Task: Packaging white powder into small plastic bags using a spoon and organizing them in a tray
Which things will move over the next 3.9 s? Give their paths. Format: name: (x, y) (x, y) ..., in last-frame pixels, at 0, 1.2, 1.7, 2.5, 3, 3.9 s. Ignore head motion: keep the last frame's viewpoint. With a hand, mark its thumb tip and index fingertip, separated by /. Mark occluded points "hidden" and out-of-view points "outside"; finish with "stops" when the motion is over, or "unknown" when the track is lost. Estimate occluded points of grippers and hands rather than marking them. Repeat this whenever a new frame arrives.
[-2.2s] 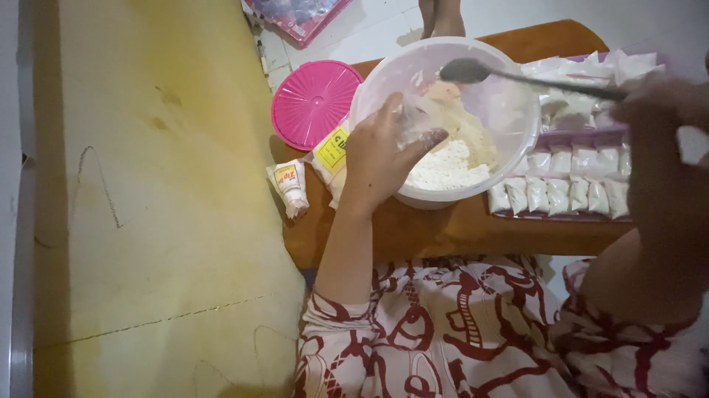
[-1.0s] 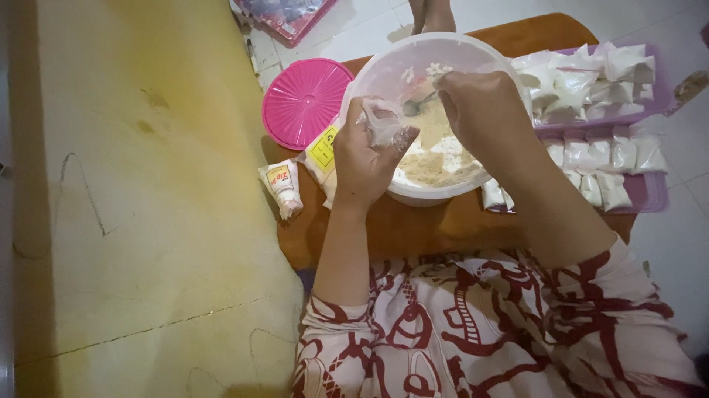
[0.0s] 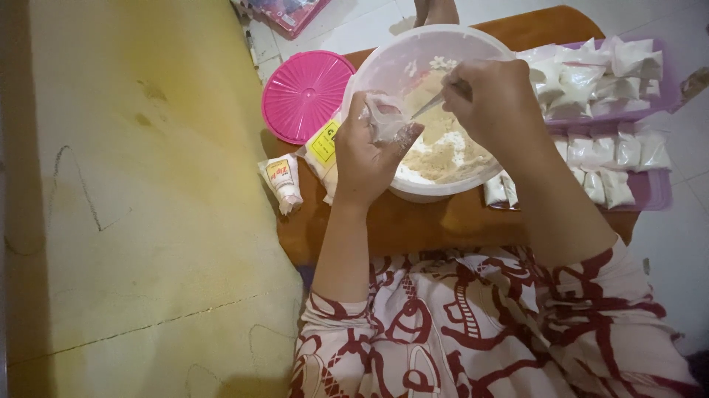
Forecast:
long metal spoon: (430, 104) (537, 68) (533, 72) (463, 140) (475, 139) (436, 85)
small clear plastic bag: (388, 119) (408, 127) (419, 133) (412, 131) (412, 134) (404, 127)
left hand: (422, 127)/(392, 104) (433, 134)/(397, 106) (440, 145)/(407, 115) (441, 138)/(406, 110) (438, 141)/(398, 107) (431, 140)/(395, 109)
right hand: (447, 95)/(447, 82) (638, 44)/(647, 33) (639, 48)/(637, 40) (513, 132)/(516, 152) (541, 135)/(542, 163) (464, 70)/(457, 56)

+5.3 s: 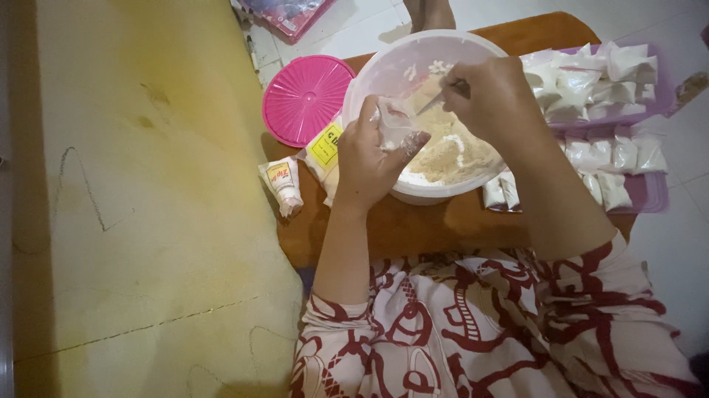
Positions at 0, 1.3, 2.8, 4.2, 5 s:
long metal spoon: (432, 102) (525, 76) (424, 97) (467, 83) (530, 76)
small clear plastic bag: (395, 124) (413, 129) (389, 120) (387, 124) (403, 125)
right hand: (450, 98)/(447, 80) (612, 33)/(624, 30) (444, 87)/(438, 95) (524, 54)/(524, 42) (615, 53)/(618, 47)

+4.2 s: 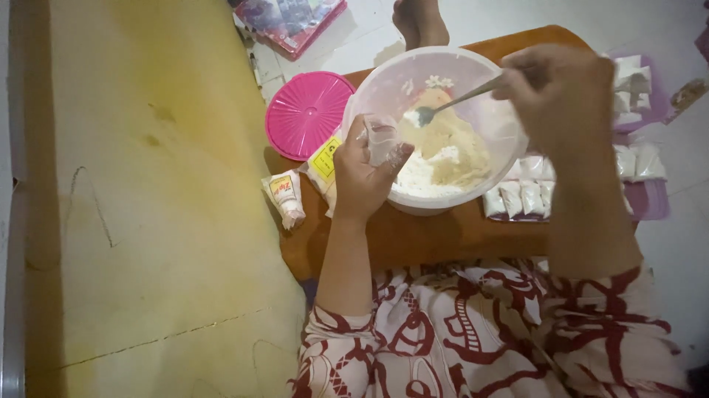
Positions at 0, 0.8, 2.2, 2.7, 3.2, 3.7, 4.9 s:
long metal spoon: (460, 99) (521, 91) (525, 89) (465, 142) (498, 89) (424, 104) (424, 124)
small clear plastic bag: (382, 142) (398, 142) (415, 147) (411, 148) (395, 134) (386, 140) (386, 143)
left hand: (411, 147)/(391, 130) (424, 152)/(398, 133) (433, 158)/(401, 129) (434, 155)/(398, 121) (423, 146)/(406, 126) (416, 152)/(387, 126) (416, 153)/(391, 132)
right hand: (512, 71)/(512, 60) (601, 68)/(604, 62) (626, 63)/(631, 55) (523, 128)/(534, 142) (564, 65)/(558, 81) (446, 98)/(443, 91) (443, 112)/(439, 103)

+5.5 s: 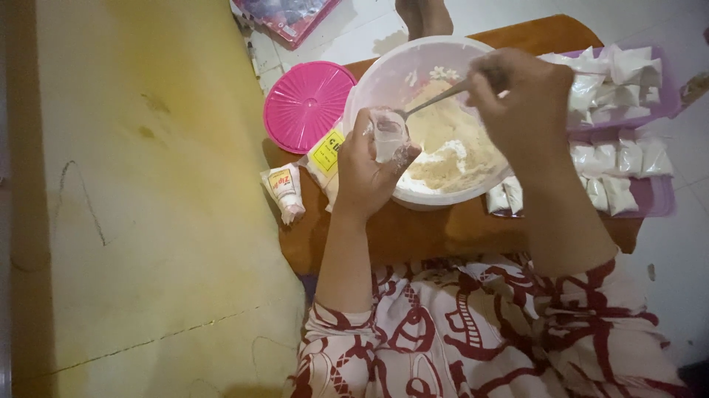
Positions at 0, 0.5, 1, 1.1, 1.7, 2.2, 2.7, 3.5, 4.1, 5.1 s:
long metal spoon: (439, 97) (526, 78) (517, 90) (514, 93) (484, 125) (434, 107) (436, 124) (437, 113) (475, 90) (517, 96)
small clear plastic bag: (390, 136) (407, 137) (417, 141) (417, 140) (410, 134) (406, 135) (406, 133) (405, 134) (403, 133) (420, 141)
left hand: (421, 147)/(394, 124) (432, 150)/(396, 116) (435, 152)/(405, 122) (436, 151)/(407, 121) (438, 144)/(402, 112) (433, 148)/(406, 124) (433, 147)/(400, 126) (431, 147)/(400, 128) (429, 145)/(395, 115) (439, 152)/(406, 128)
right hand: (475, 72)/(471, 66) (620, 49)/(624, 40) (617, 52)/(635, 41) (609, 53)/(622, 46) (557, 128)/(563, 144) (463, 97)/(458, 94) (448, 115)/(436, 114) (454, 95)/(450, 95) (536, 52)/(535, 42) (614, 56)/(623, 47)

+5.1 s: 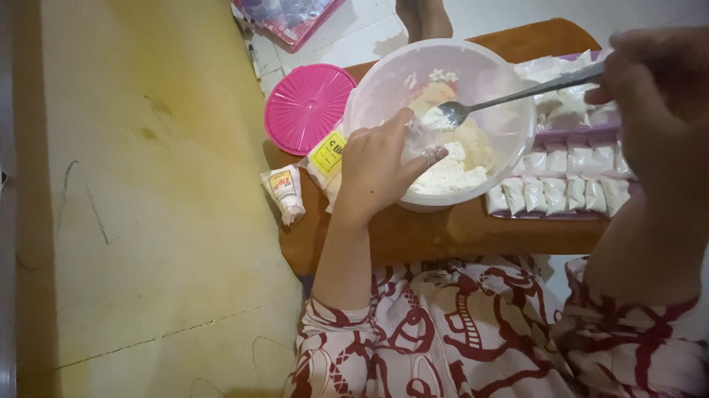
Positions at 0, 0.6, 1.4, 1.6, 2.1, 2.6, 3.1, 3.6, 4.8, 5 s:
long metal spoon: (521, 94) (512, 105) (434, 102) (436, 106) (440, 120) (442, 113) (468, 96) (541, 78) (493, 123) (520, 87)
small clear plastic bag: (422, 139) (417, 134) (405, 130) (405, 131) (409, 133) (407, 132) (407, 132) (406, 135) (413, 136) (408, 130)
right hand: (620, 54)/(630, 44) (620, 106)/(623, 136) (451, 95)/(446, 86) (455, 97)/(448, 91) (459, 106)/(452, 103) (457, 95)/(457, 91) (523, 57)/(524, 53) (646, 39)/(655, 33) (570, 124)/(560, 149) (599, 75)/(634, 68)

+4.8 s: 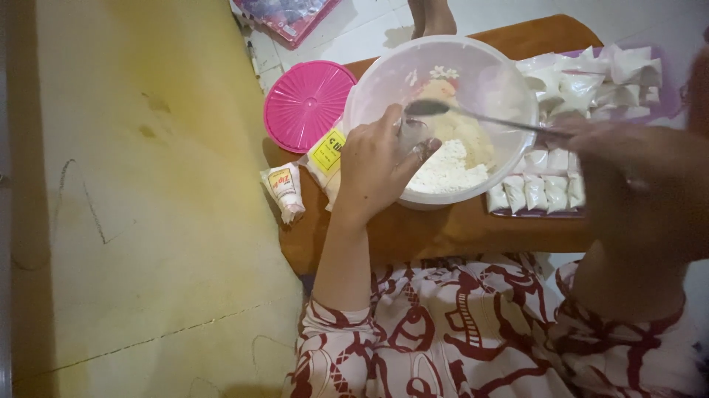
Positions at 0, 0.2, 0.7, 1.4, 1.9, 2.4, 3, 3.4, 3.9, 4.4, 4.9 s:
long metal spoon: (493, 121) (519, 83) (442, 102) (438, 116) (439, 112) (451, 91) (528, 67) (525, 89) (477, 138) (527, 87) (433, 102)
right hand: (570, 121)/(560, 146) (599, 71)/(635, 64) (460, 91)/(453, 79) (458, 103)/(454, 99) (456, 99)/(455, 90) (503, 63)/(498, 56) (637, 38)/(653, 26) (644, 52)/(653, 44) (541, 133)/(546, 153) (653, 100)/(647, 118) (452, 92)/(455, 97)

